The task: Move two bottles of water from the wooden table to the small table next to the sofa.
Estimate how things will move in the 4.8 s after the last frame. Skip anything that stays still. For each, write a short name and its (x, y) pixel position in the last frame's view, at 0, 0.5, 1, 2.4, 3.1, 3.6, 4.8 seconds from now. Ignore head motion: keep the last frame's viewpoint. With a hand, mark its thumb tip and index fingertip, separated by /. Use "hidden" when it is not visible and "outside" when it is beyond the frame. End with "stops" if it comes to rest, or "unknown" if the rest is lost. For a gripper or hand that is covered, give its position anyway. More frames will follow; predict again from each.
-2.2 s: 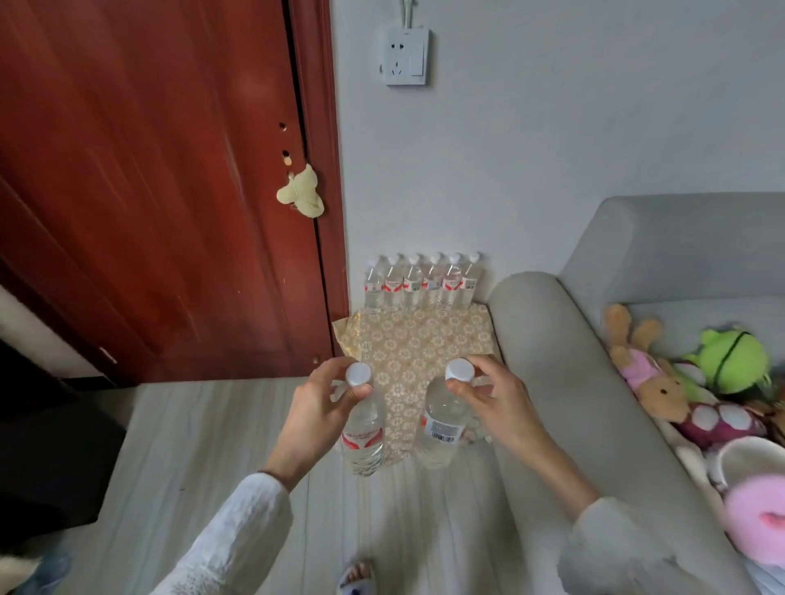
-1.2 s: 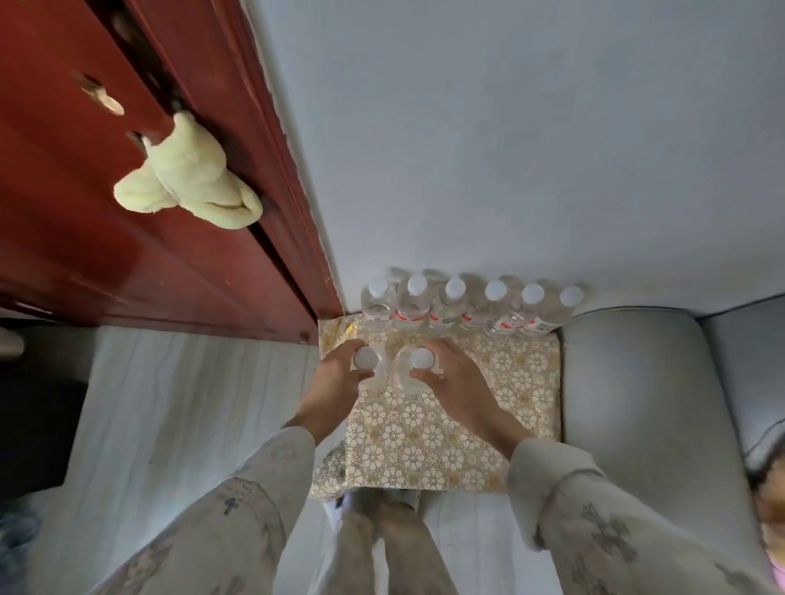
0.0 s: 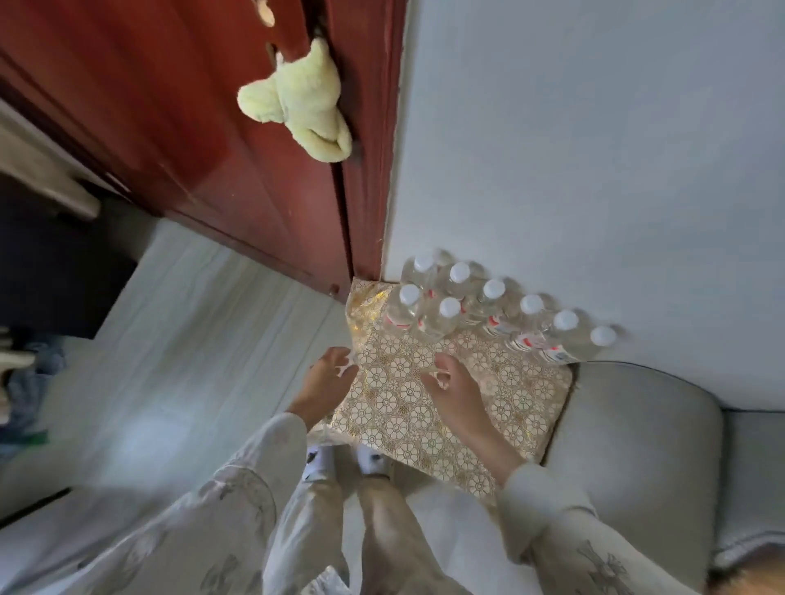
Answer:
left hand: (356, 363)/(349, 349) outside unknown
right hand: (419, 369)/(432, 350) outside unknown

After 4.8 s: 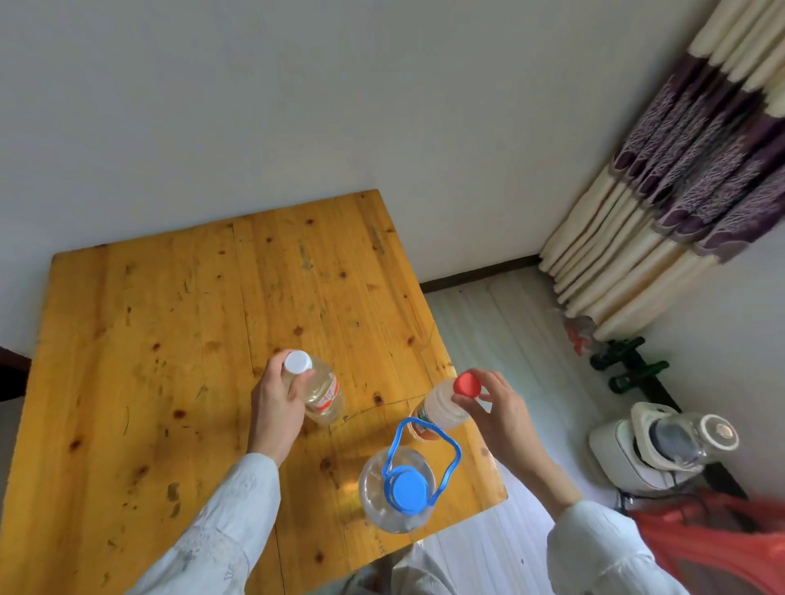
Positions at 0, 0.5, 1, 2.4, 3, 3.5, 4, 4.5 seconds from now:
small white-capped water bottle: (314, 388) (516, 357) outside hidden hidden hidden hidden hidden
red-capped water bottle: (443, 407) (671, 508) hidden hidden hidden hidden hidden hidden
left hand: (307, 370)/(297, 349) (559, 365)/(559, 321) unknown
right hand: (453, 393)/(460, 372) outside unknown

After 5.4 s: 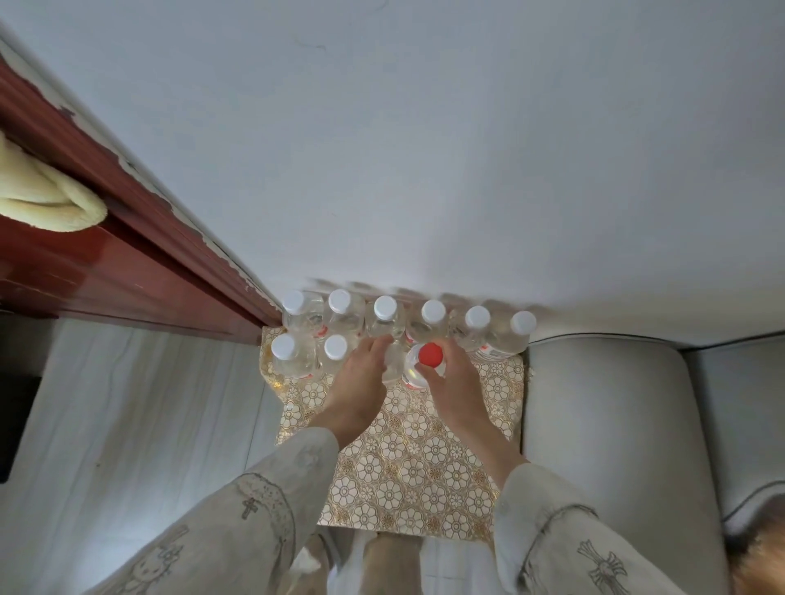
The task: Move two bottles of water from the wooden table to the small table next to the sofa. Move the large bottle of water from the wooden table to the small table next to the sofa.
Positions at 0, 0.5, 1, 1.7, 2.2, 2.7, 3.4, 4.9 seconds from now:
left hand: (364, 374)/(390, 335) (354, 442)/(345, 408) outside unknown
right hand: (414, 361)/(421, 340) (394, 436)/(407, 402) outside unknown

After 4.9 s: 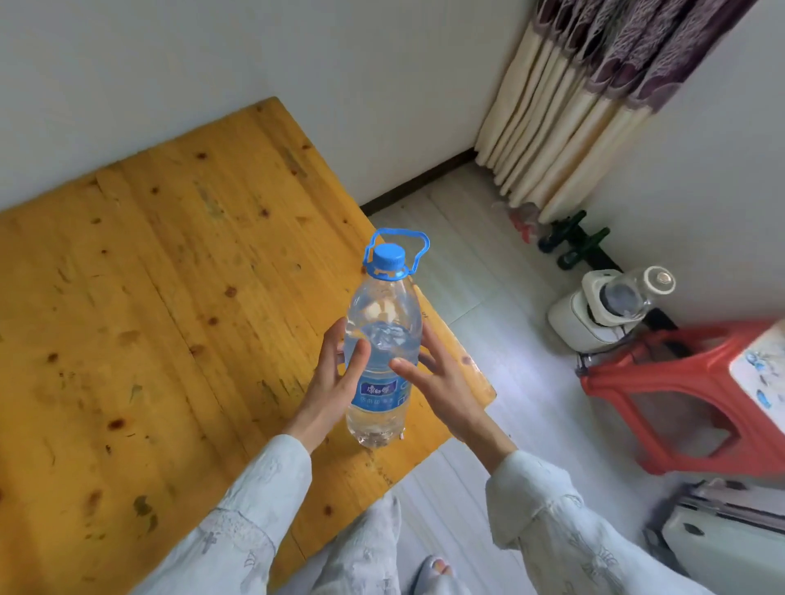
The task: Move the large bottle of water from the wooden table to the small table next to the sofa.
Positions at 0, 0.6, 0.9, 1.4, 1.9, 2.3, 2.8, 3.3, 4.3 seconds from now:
large water bottle with blue cap and handle: (381, 353) outside outside hidden hidden hidden hidden hidden hidden
left hand: (364, 340)/(354, 314) outside outside unknown
right hand: (390, 354)/(409, 310) outside outside unknown

